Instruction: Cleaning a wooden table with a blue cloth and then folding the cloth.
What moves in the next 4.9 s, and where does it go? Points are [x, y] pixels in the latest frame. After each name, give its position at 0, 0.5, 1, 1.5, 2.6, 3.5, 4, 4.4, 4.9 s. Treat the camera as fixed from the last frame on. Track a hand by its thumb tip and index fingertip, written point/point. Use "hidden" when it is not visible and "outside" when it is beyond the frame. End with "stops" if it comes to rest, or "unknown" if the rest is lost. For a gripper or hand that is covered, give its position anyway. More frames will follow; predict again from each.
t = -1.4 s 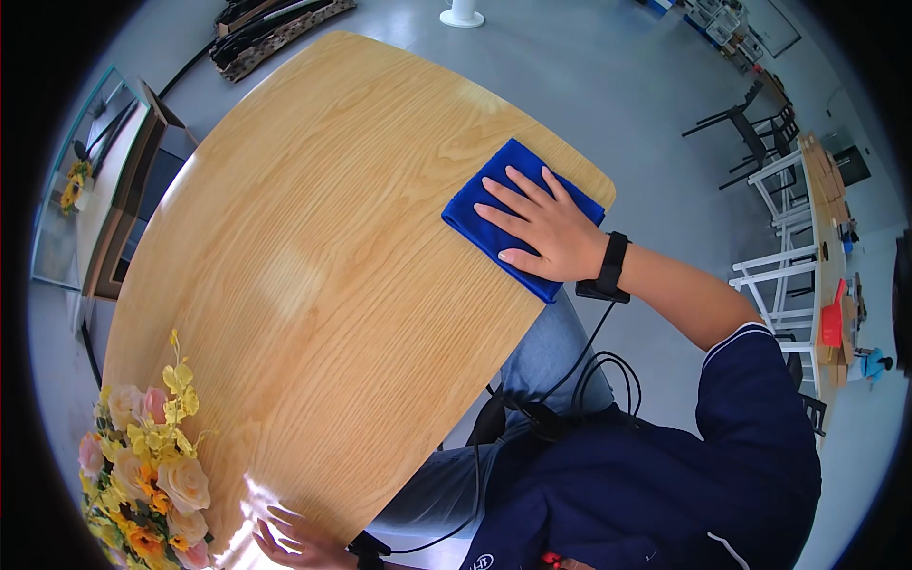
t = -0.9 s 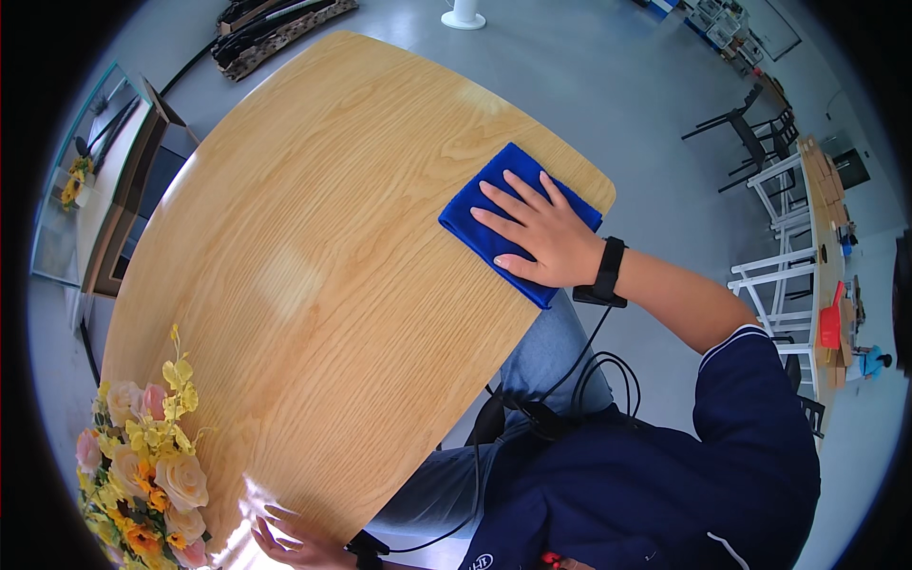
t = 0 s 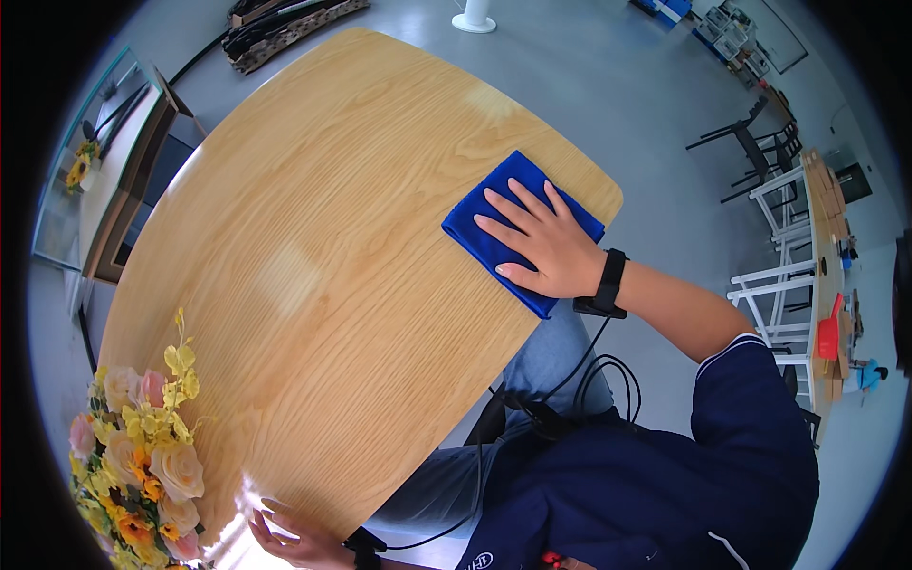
blue cloth: [522, 232] [521, 237] [520, 241] [513, 250] [475, 288] [462, 295] [462, 295] [462, 295] [456, 300]
left hand: [271, 515]/[253, 519] [274, 512]/[255, 517] [275, 515]/[257, 521] [276, 518]/[257, 519] [283, 517]/[260, 518] [266, 506]/[243, 510] [390, 443]/[329, 423] [546, 324]/[494, 264] [511, 299]/[469, 257]

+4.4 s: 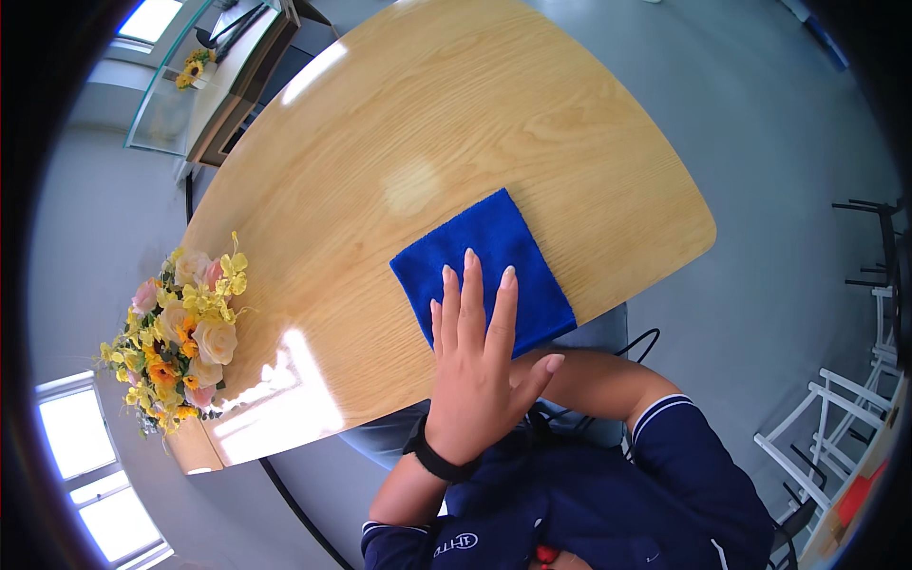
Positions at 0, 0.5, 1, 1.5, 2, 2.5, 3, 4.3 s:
blue cloth: [483, 278] [482, 284] [482, 286] [452, 317] [322, 384] [266, 426] [250, 436] [238, 429]
left hand: [547, 350]/[506, 271] [539, 304]/[508, 246] [553, 306]/[515, 244] [518, 337]/[487, 277] [356, 390]/[321, 358] [273, 421]/[255, 407] [248, 434]/[242, 418] [238, 422]/[234, 411]
right hand: [439, 432]/[427, 421] [456, 420]/[443, 408] [457, 409]/[444, 397] [454, 374]/[443, 359] [452, 363]/[444, 345] [470, 352]/[463, 332] [482, 350]/[476, 329] [496, 383]/[492, 361]

